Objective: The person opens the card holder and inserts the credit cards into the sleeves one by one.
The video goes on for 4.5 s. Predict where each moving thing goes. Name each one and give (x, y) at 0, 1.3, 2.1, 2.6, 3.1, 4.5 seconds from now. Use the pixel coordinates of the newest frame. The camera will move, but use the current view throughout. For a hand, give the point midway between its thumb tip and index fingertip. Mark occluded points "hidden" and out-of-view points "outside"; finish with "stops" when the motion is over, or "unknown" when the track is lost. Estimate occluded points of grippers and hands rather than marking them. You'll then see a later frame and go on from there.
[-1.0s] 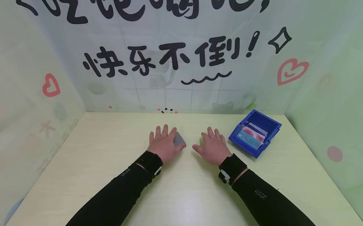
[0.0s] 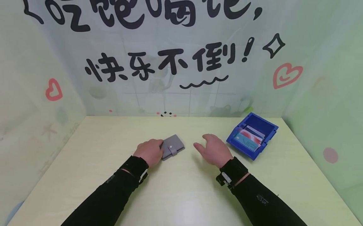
gray card holder: (172, 147) (187, 161) (188, 166) stops
left hand: (162, 146) (182, 171) (184, 167) (185, 170) stops
right hand: (197, 140) (188, 165) (189, 167) stops

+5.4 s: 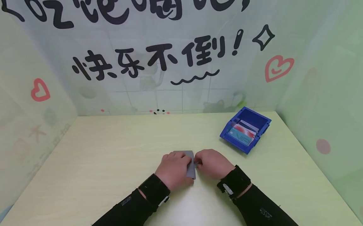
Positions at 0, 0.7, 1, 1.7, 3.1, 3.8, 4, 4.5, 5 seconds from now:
gray card holder: (185, 164) (186, 163) (186, 163) (185, 164) (176, 161) stops
left hand: (188, 168) (191, 163) (189, 161) (181, 159) (162, 157) (166, 162) stops
right hand: (194, 163) (195, 164) (191, 162) (188, 163) (190, 162) (195, 155) (212, 138) (233, 132) (235, 134)

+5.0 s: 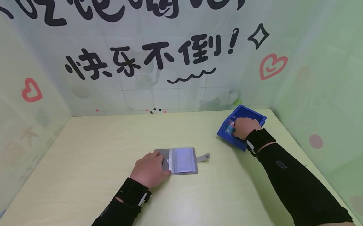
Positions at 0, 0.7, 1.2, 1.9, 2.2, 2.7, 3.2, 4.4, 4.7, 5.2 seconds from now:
teal credit card: (235, 133) (235, 133) (236, 132) (229, 125) (213, 126) (188, 141) (181, 148) (169, 155) (170, 157) (170, 158)
left hand: (165, 163) (164, 164) (164, 163) (167, 160) (169, 156) (172, 148) (172, 144) (162, 147) (163, 150) (163, 151)
right hand: (232, 132) (233, 130) (231, 128) (227, 122) (214, 124) (191, 138) (184, 145) (184, 157) stops

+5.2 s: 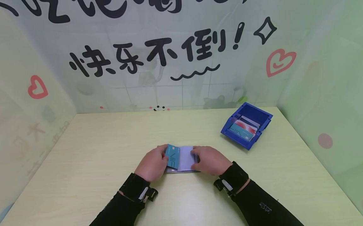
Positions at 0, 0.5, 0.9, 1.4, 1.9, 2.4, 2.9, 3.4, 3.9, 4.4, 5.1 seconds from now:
teal credit card: (172, 156) (174, 158) (174, 157) (177, 157) (180, 158) (183, 159) (185, 159) (186, 159) (186, 159) (186, 158) (182, 154)
left hand: (166, 149) (168, 151) (168, 151) (169, 152) (173, 154) (175, 158) (179, 158) (183, 165) (185, 165) (186, 162) (181, 158)

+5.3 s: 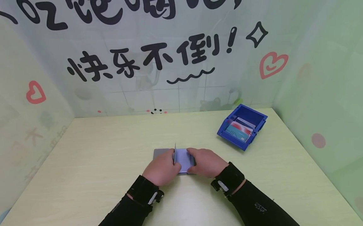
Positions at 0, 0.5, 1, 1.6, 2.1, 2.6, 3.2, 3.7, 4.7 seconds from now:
teal credit card: (175, 155) (171, 154) (168, 158) (165, 161) stops
left hand: (174, 159) (167, 151) (163, 153) (159, 157) (159, 161) stops
right hand: (185, 158) (185, 159) (185, 160) (185, 159) (185, 156) (199, 139) (224, 122) (232, 131) (234, 130)

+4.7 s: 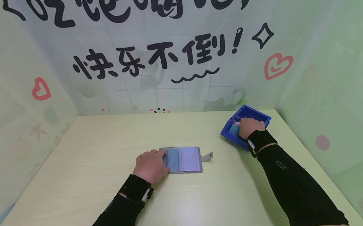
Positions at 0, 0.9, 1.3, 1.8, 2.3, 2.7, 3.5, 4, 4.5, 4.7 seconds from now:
teal credit card: (239, 132) (239, 131) (242, 125) (222, 124) (196, 135) (190, 144) (186, 151) (184, 153) (183, 159) (182, 160)
right hand: (237, 130) (237, 128) (239, 121) (219, 119) (193, 129) (189, 136) (185, 140) (184, 144) (182, 149) (182, 150)

